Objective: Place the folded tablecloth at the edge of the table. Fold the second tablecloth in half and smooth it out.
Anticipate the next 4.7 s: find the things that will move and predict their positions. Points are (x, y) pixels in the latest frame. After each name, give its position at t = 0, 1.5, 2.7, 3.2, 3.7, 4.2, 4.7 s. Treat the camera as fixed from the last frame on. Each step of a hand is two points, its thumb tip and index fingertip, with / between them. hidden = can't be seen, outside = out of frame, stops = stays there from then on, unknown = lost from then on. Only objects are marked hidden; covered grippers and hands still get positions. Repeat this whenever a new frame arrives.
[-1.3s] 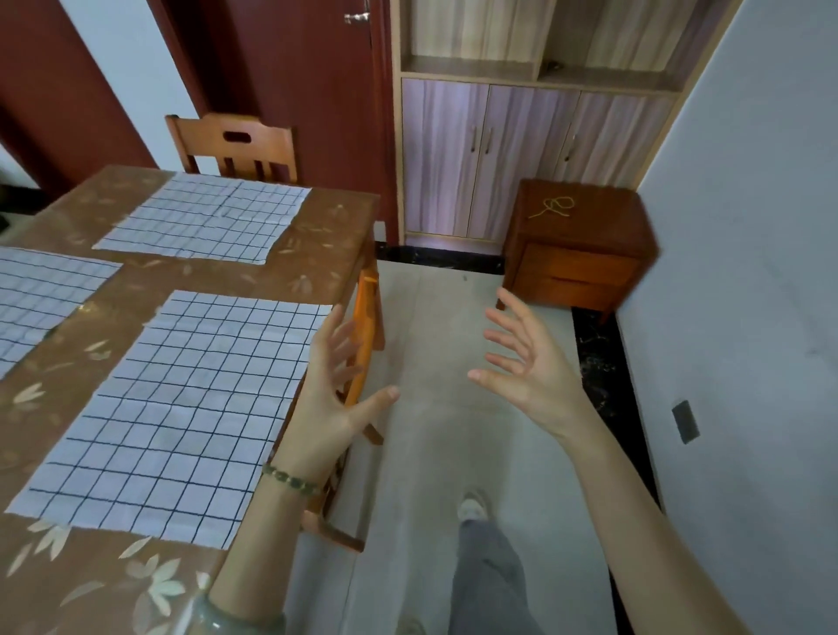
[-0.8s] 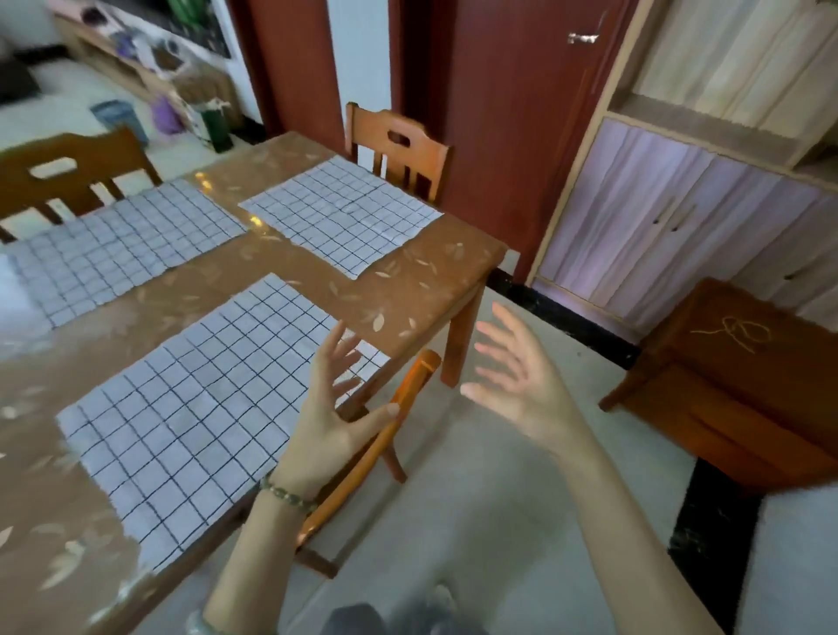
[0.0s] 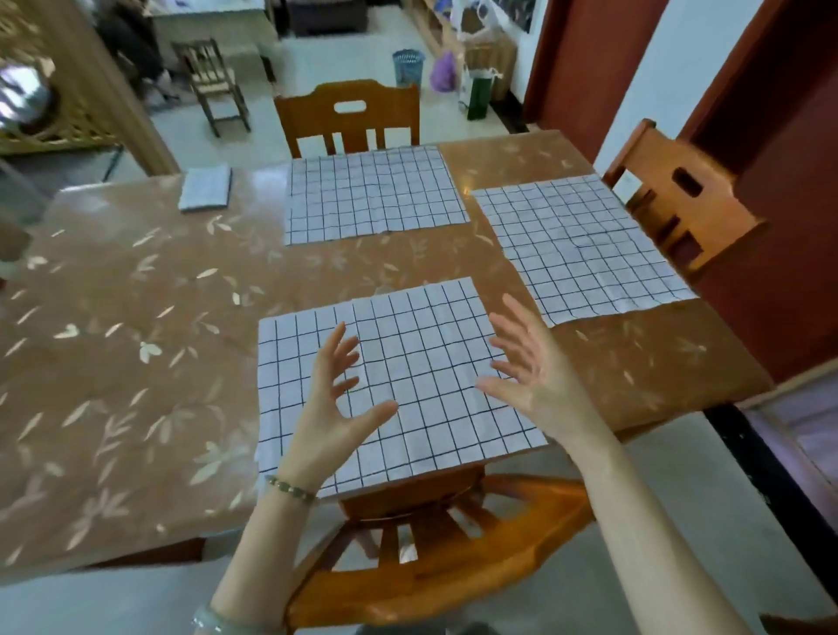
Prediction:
white grid-patterned tablecloth: (390, 380) (387, 374) (387, 371) (381, 315) (384, 340) (385, 356) (387, 361)
left hand: (397, 404)/(347, 321) (347, 362)/(325, 346) (278, 309)/(278, 305) (260, 266)/(253, 266) (266, 371)/(267, 367) (285, 411)/(273, 406) (283, 321)/(291, 327)
right hand: (473, 381)/(499, 299) (424, 353)/(424, 318) (457, 281)/(460, 277) (475, 228)/(471, 229) (499, 318)/(494, 319) (517, 343)/(497, 350) (469, 307)/(466, 298)

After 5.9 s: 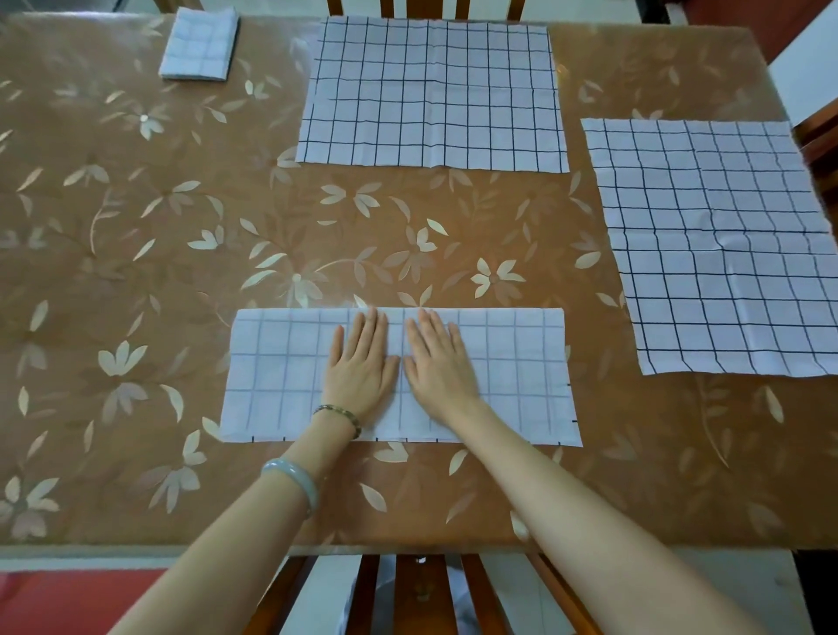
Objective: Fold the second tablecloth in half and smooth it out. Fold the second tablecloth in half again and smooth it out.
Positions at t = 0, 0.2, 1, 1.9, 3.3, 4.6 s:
white grid-patterned tablecloth: (401, 374) (401, 374) (401, 374) (403, 374) (442, 374) (488, 374)
left hand: (391, 356)/(376, 323) (385, 354)/(360, 313) (387, 342)/(373, 306) (282, 350)/(230, 343) (371, 347)/(384, 311) (465, 364)/(436, 314)
right hand: (407, 355)/(416, 325) (465, 344)/(477, 310) (407, 344)/(417, 307) (401, 357)/(390, 330) (394, 412)/(392, 316) (562, 338)/(575, 324)

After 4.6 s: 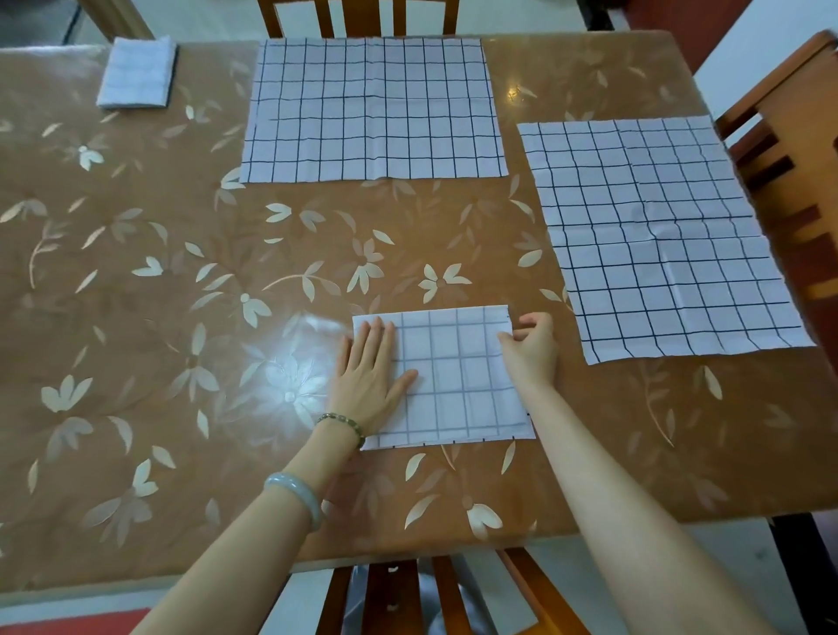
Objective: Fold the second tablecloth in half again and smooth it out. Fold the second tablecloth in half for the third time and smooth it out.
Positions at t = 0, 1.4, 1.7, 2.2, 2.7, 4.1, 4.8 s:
white grid-patterned tablecloth: (439, 376) (438, 376) (438, 376) (438, 376) (438, 376) (411, 388) (396, 399)
left hand: (413, 368)/(385, 322) (372, 366)/(347, 322) (432, 356)/(405, 310) (410, 358)/(374, 309) (379, 393)/(360, 358) (357, 390)/(352, 392) (350, 409)/(347, 366)
right hand: (508, 335)/(519, 321) (479, 334)/(497, 299) (479, 333)/(497, 298) (480, 334)/(497, 298) (478, 335)/(495, 298) (417, 420)/(409, 347) (388, 429)/(391, 334)

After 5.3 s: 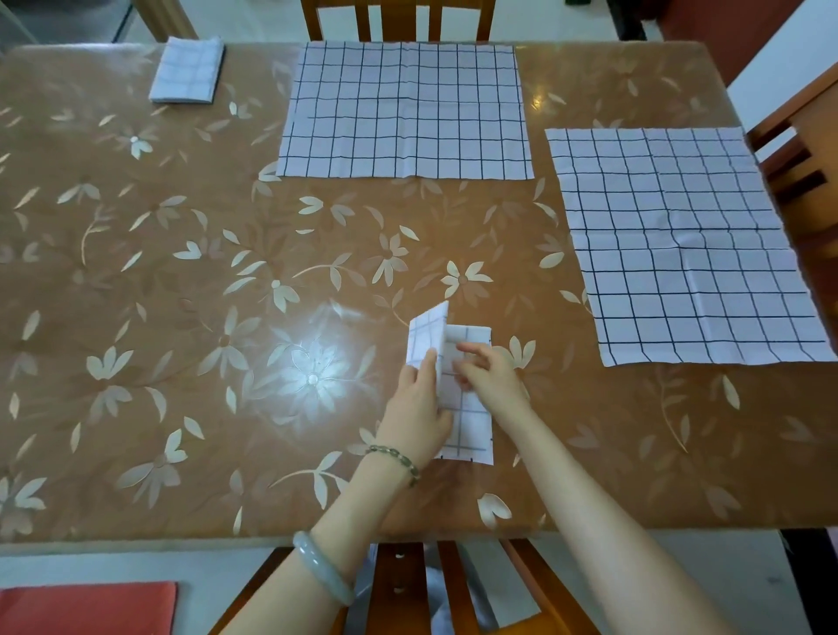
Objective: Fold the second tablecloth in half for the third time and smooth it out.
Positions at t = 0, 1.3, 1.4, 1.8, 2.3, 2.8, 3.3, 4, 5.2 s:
white grid-patterned tablecloth: (445, 386) (415, 389) (412, 387) (411, 388) (418, 389) (451, 390) (455, 394) (462, 400) (461, 399)
left hand: (438, 405)/(437, 348) (350, 379)/(349, 358) (346, 377)/(347, 362) (345, 377)/(344, 368) (368, 404)/(376, 373) (467, 405)/(464, 358) (483, 405)/(468, 361) (440, 365)/(435, 337) (437, 473)/(434, 409)
right hand: (455, 360)/(453, 349) (461, 364)/(458, 345) (445, 380)/(450, 350) (419, 401)/(439, 329) (405, 418)/(412, 338) (502, 348)/(495, 334) (502, 339)/(488, 328) (497, 333)/(493, 337) (466, 374)/(486, 336)

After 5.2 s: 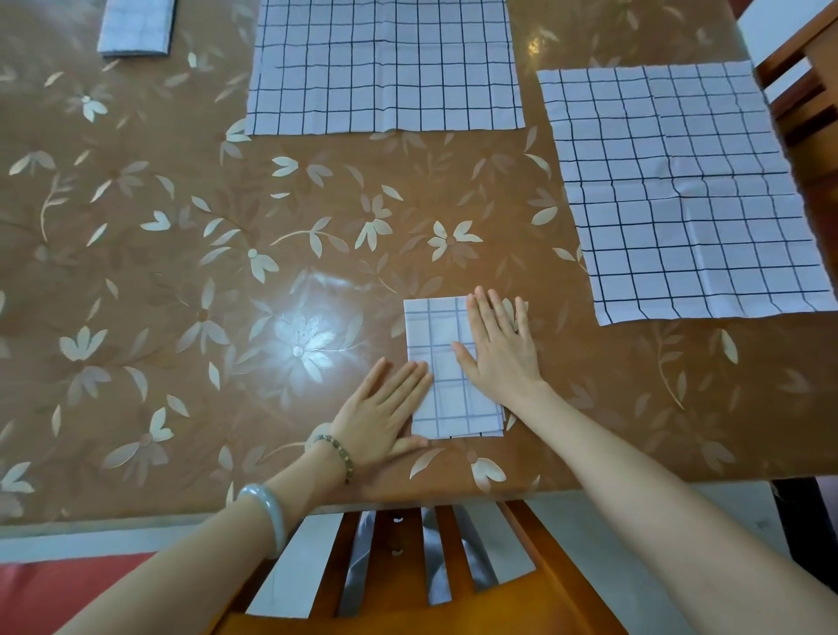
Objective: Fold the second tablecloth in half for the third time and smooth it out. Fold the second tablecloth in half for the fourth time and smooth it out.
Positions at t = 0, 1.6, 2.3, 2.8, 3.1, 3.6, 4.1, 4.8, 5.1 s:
white grid-patterned tablecloth: (450, 365) (453, 369) (455, 381) (556, 539) outside outside outside outside outside
left hand: (429, 440)/(423, 376) (448, 326)/(438, 281) (418, 345)/(416, 339) (471, 518)/(476, 506) outside outside outside outside outside
right hand: (456, 339)/(475, 299) (483, 388)/(496, 359) (497, 417)/(505, 384) (628, 604)/(632, 563) outside outside outside outside outside

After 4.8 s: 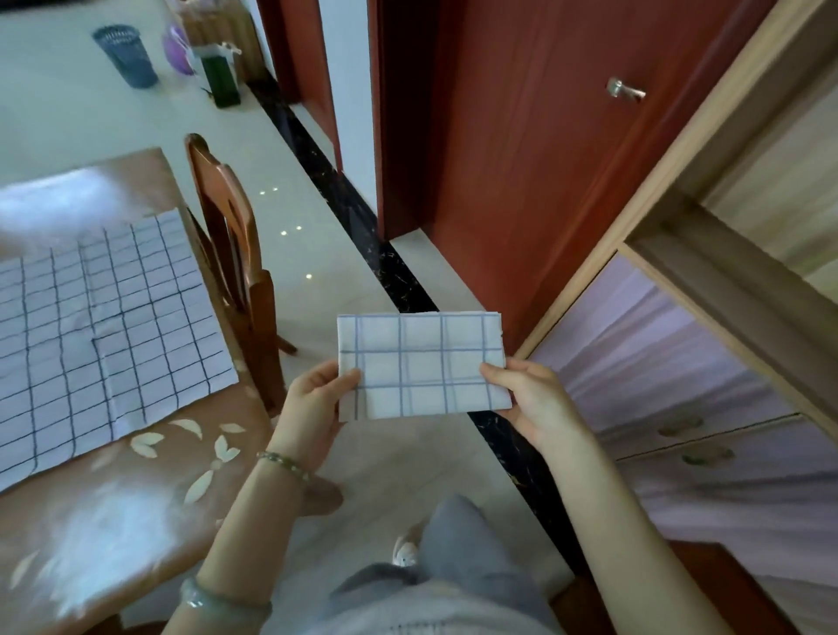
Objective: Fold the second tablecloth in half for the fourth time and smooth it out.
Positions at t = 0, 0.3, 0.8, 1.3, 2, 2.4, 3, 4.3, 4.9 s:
white grid-patterned tablecloth: (422, 364) (399, 265) (361, 136) (283, 70) (178, 9) outside outside outside outside
left hand: (358, 374)/(370, 363) (345, 280)/(354, 273) (324, 152)/(329, 148) (252, 81)/(259, 79) (157, 22)/(159, 17) (102, 12)/(98, 11) outside outside outside
right hand: (478, 369)/(472, 361) (446, 261)/(441, 254) (396, 129)/(390, 125) (311, 66)/(307, 64) (199, 0)/(196, 5) outside outside outside outside

